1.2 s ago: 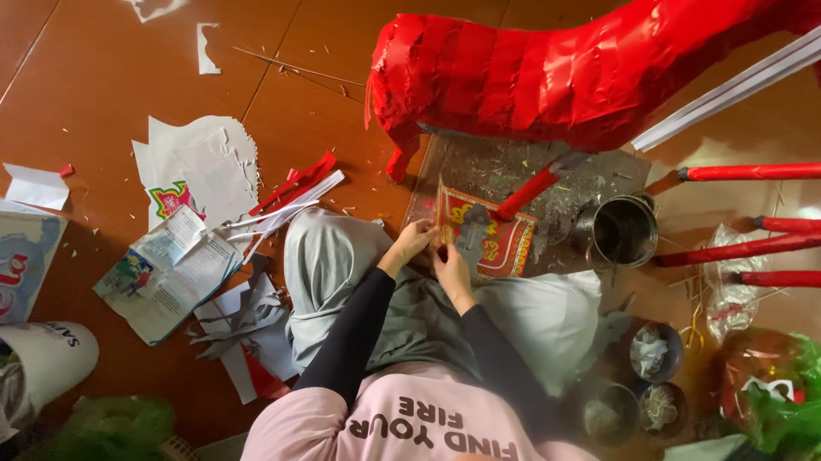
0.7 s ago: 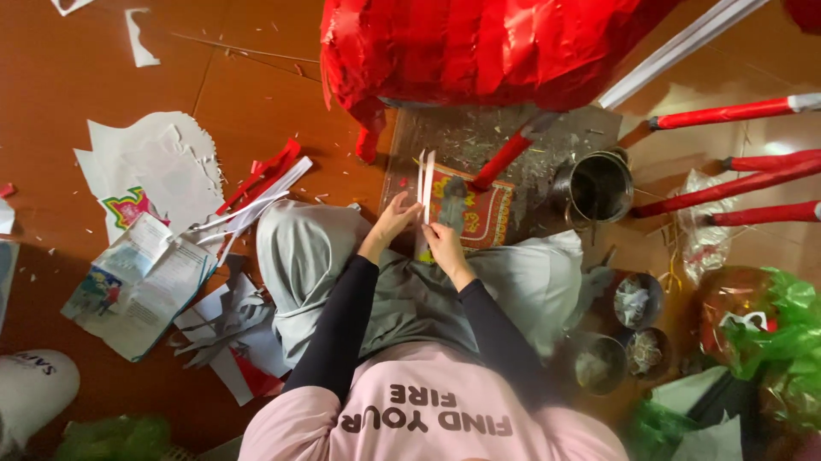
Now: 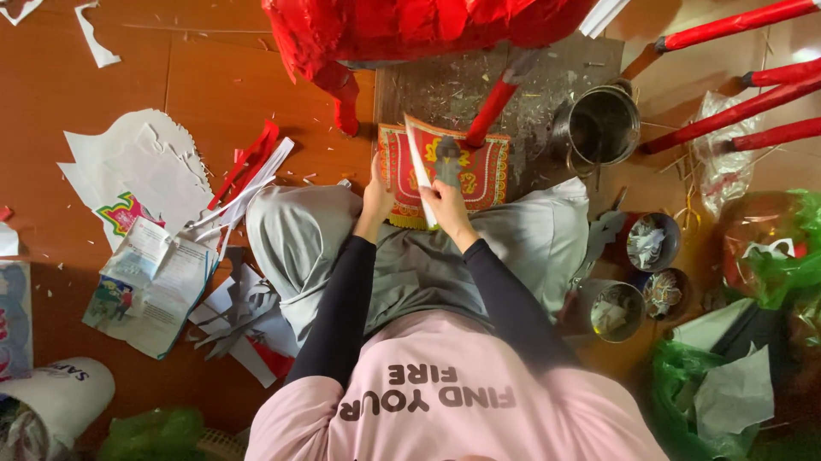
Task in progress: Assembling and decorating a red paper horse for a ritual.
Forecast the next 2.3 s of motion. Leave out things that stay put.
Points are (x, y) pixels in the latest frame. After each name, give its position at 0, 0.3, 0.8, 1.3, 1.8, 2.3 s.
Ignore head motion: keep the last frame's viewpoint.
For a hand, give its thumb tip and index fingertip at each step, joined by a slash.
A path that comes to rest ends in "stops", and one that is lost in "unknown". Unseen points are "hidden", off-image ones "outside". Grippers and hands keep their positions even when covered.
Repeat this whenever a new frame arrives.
red and gold paper saddle panel with grey stirrup: (448, 172) (449, 164) (437, 181) (403, 174) (416, 102) (429, 83)
left hand: (395, 180)/(378, 151) (423, 144)/(400, 115) (434, 162)/(439, 148) (307, 135)/(318, 140) (289, 54)/(291, 60) (304, 43)/(299, 49)
right hand: (419, 188)/(430, 196) (410, 201)/(417, 203) (460, 150)/(444, 128) (498, 131)/(491, 118) (528, 80)/(525, 82) (539, 59)/(546, 83)

